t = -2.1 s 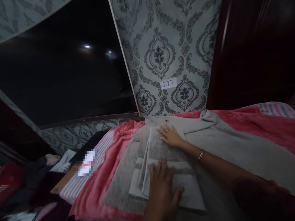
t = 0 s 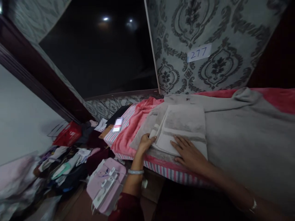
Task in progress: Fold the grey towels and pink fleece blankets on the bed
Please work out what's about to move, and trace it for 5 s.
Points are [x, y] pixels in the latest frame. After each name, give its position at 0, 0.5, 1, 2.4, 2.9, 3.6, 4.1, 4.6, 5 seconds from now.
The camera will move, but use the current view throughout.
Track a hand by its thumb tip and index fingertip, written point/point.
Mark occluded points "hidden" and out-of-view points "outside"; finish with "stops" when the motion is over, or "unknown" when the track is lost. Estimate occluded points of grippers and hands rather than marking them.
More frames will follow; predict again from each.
folded grey towel with stripe: [183, 128] [182, 127] [199, 104] outside [207, 128] [203, 128] stops
left hand: [158, 136]/[156, 137] [153, 132]/[153, 130] [183, 125]/[189, 131] unknown
right hand: [174, 156]/[169, 142] [157, 143]/[152, 125] [205, 90]/[202, 83] outside [253, 154]/[247, 146] [228, 120]/[229, 114] [200, 109]/[198, 104] [205, 109]/[205, 104] [214, 122]/[213, 113]

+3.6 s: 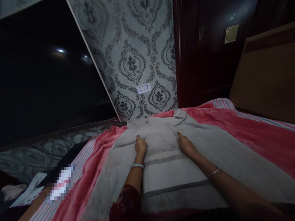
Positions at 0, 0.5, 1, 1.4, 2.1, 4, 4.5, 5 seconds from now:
folded grey towel with stripe: [165, 153] [165, 154] [165, 154] [165, 154] [165, 154] [194, 190] [193, 187] [171, 169]
left hand: [143, 140]/[140, 136] [157, 135]/[156, 130] [151, 136]/[147, 132] [156, 148]/[151, 140] [148, 168]/[144, 157] [154, 144]/[151, 147] unknown
right hand: [179, 140]/[178, 134] [159, 134]/[157, 129] [162, 133]/[161, 128] [170, 145]/[168, 136] [194, 162]/[189, 151] outside/[238, 197] [237, 196]/[231, 172] [197, 152]/[189, 142]

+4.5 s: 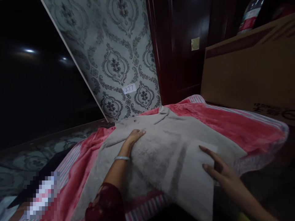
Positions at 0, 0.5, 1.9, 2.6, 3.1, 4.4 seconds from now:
folded grey towel with stripe: [171, 163] [156, 156] [155, 153] [155, 153] [155, 153] [153, 164]
right hand: [202, 163]/[199, 148] [178, 140]/[171, 132] [171, 137]/[170, 131] [168, 161]/[167, 148] [183, 164]/[180, 149] [159, 134]/[158, 132]

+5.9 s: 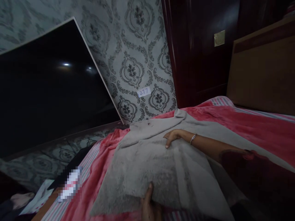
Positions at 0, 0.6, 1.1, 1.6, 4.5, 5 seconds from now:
folded grey towel with stripe: [168, 172] [162, 153] [165, 168] [139, 186] [225, 137] hidden
left hand: [150, 182]/[147, 177] [133, 157]/[130, 148] [139, 154]/[134, 144] [110, 181]/[110, 178] [178, 119]/[177, 117] unknown
right hand: [169, 150]/[164, 149] [173, 130]/[168, 126] [175, 145]/[172, 140] [153, 164]/[148, 159] outside/[281, 125] unknown

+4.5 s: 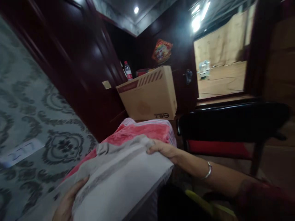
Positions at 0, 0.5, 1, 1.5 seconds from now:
folded grey towel with stripe: [120, 178] [220, 106] [226, 115] [226, 115]
left hand: [88, 178]/[90, 171] [185, 108]/[181, 103] [193, 115]/[185, 106] [196, 114]/[187, 102]
right hand: [150, 154]/[140, 146] [252, 108]/[241, 99] [260, 118]/[259, 107] [257, 110]/[269, 93]

